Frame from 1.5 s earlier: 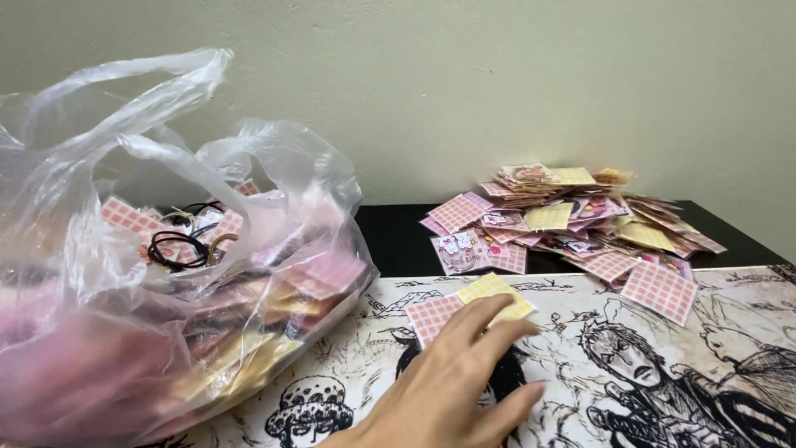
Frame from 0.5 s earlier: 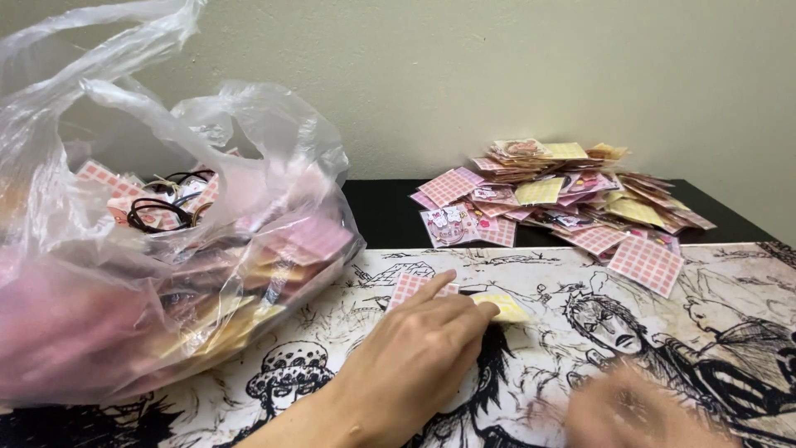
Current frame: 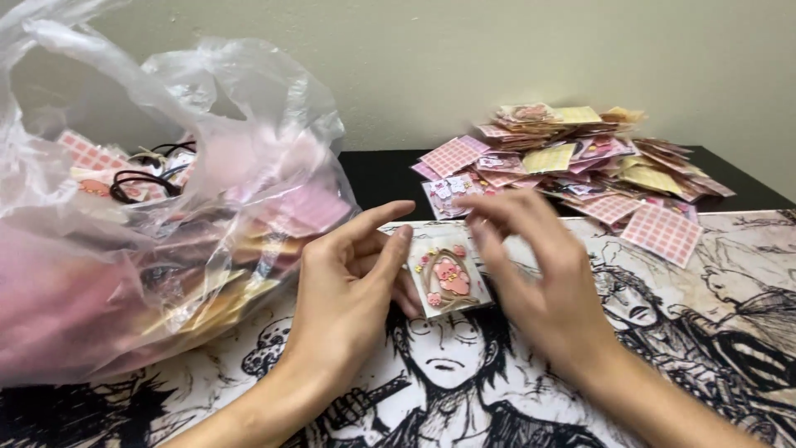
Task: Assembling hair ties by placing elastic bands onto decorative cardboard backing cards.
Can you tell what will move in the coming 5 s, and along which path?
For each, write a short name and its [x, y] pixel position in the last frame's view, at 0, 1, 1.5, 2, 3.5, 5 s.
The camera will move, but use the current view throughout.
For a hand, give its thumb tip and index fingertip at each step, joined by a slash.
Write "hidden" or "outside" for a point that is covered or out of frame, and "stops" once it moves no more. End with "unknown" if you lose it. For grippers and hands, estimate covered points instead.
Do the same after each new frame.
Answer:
yellow gingham card packet: [445, 270] [407, 270] [385, 270] [398, 290] [415, 275] [459, 282]
left hand: [412, 232]/[418, 201] [384, 296]/[442, 206] [383, 292]/[435, 217] [385, 291]/[434, 219] [413, 268]/[439, 242] [469, 310]/[475, 228]

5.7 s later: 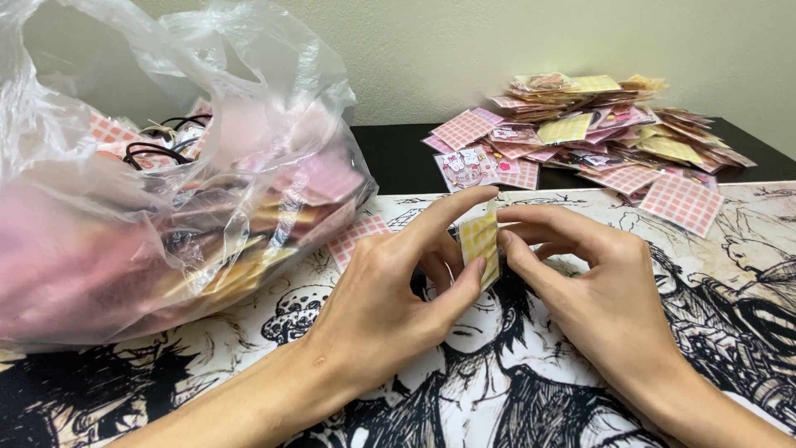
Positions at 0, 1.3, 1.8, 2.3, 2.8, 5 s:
yellow gingham card packet: [479, 246] [486, 245] [499, 244] [491, 228] [489, 223] outside
left hand: [486, 268]/[496, 190] [486, 265]/[498, 185] [483, 264]/[497, 185] [480, 248]/[483, 175] [469, 241]/[462, 164] unknown
right hand: [502, 244]/[491, 219] [515, 233]/[512, 185] [536, 223]/[551, 207] [525, 219]/[499, 198] [552, 202]/[539, 216] [155, 21]/outside

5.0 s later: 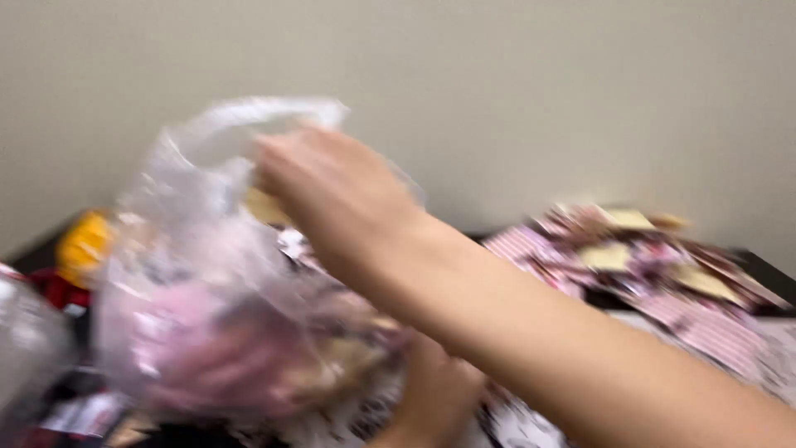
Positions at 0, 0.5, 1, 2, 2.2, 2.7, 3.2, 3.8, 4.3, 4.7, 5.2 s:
yellow gingham card packet: [264, 205] hidden hidden [317, 284] stops
pink gingham card packet: hidden hidden hidden [528, 385] [530, 390] [535, 399] [581, 405] [571, 405] [530, 414] [525, 390] [525, 393]
right hand: [329, 209]/[287, 197] [315, 311]/[309, 303] [490, 293]/[451, 282] [567, 447]/[541, 432] [593, 416]/[562, 397] [603, 418]/[580, 385] [595, 418]/[574, 376] outside outside/[552, 422] outside outside

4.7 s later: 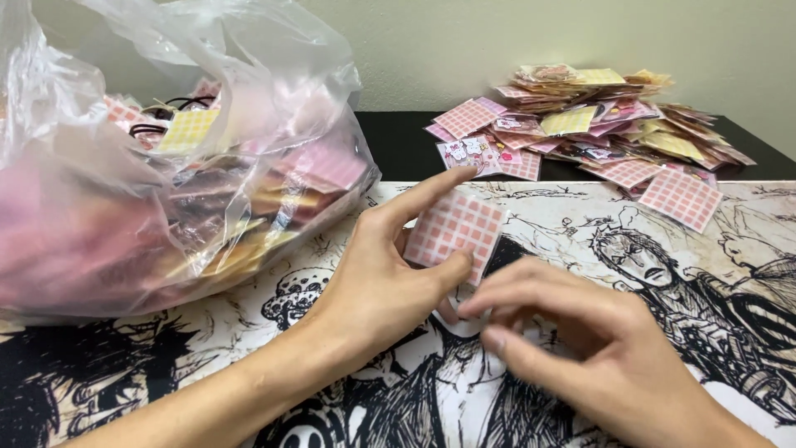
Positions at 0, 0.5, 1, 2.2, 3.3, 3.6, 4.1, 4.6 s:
left hand: [460, 263]/[479, 165] [456, 258]/[482, 168] [456, 258]/[485, 177] [461, 247]/[484, 174] stops
right hand: [485, 342]/[456, 319] outside outside outside/[384, 434] outside/[379, 443] outside/[375, 445] outside/[384, 435] outside/[379, 446]

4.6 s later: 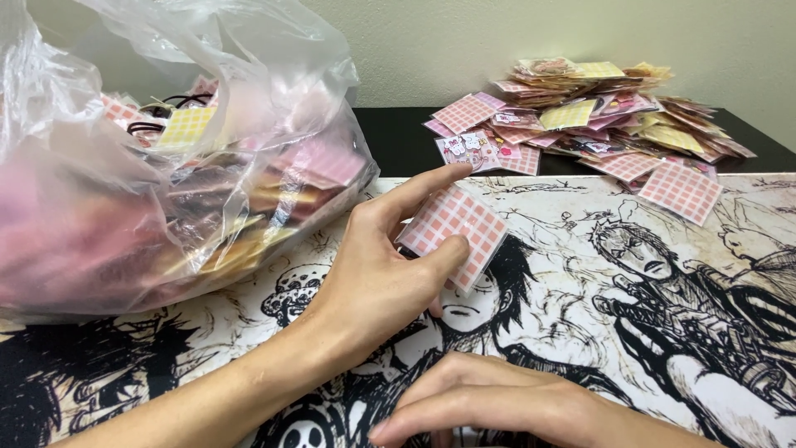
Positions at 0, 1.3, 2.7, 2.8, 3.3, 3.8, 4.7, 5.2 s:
pink gingham card packet: [453, 235] [452, 235] [451, 237] [451, 237] [452, 236] [466, 235] [481, 218] [497, 206]
left hand: [456, 247]/[480, 164] [455, 247]/[481, 166] [454, 250]/[479, 165] [454, 248]/[480, 166] [458, 251]/[480, 164] [466, 259]/[459, 151] [491, 254]/[489, 178] [506, 246]/[497, 195]
right hand: outside/[370, 443] outside/[389, 433] outside outside outside [516, 283]/[486, 332] [499, 240]/[497, 197] [511, 229]/[504, 195]

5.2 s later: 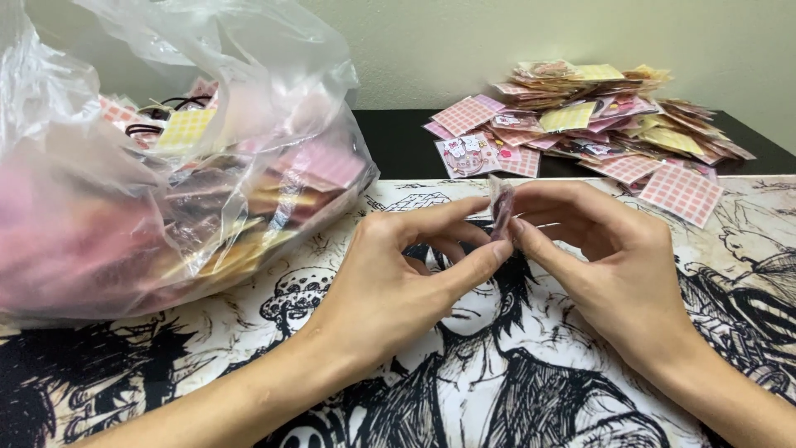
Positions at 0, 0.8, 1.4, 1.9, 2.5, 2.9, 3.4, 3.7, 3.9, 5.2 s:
pink gingham card packet: [500, 209] [500, 235] [495, 231] [491, 226] [485, 221] [496, 207] [495, 214] [494, 213] [492, 214] [490, 206]
left hand: [510, 250]/[500, 198] [493, 261]/[514, 249] [482, 246]/[499, 242] [466, 236]/[482, 224] [465, 225]/[485, 227] [469, 202]/[484, 241] [479, 230]/[482, 244] [479, 232]/[480, 254] [479, 233]/[481, 254] [472, 224]/[478, 238]
right hand: [514, 233]/[507, 199] [516, 242]/[516, 186] [530, 226]/[537, 174] [553, 220]/[549, 201] [530, 205]/[504, 188] [538, 212]/[530, 186] [557, 203]/[535, 180] [548, 206]/[526, 192] [534, 216]/[515, 190] [653, 166]/[634, 172]

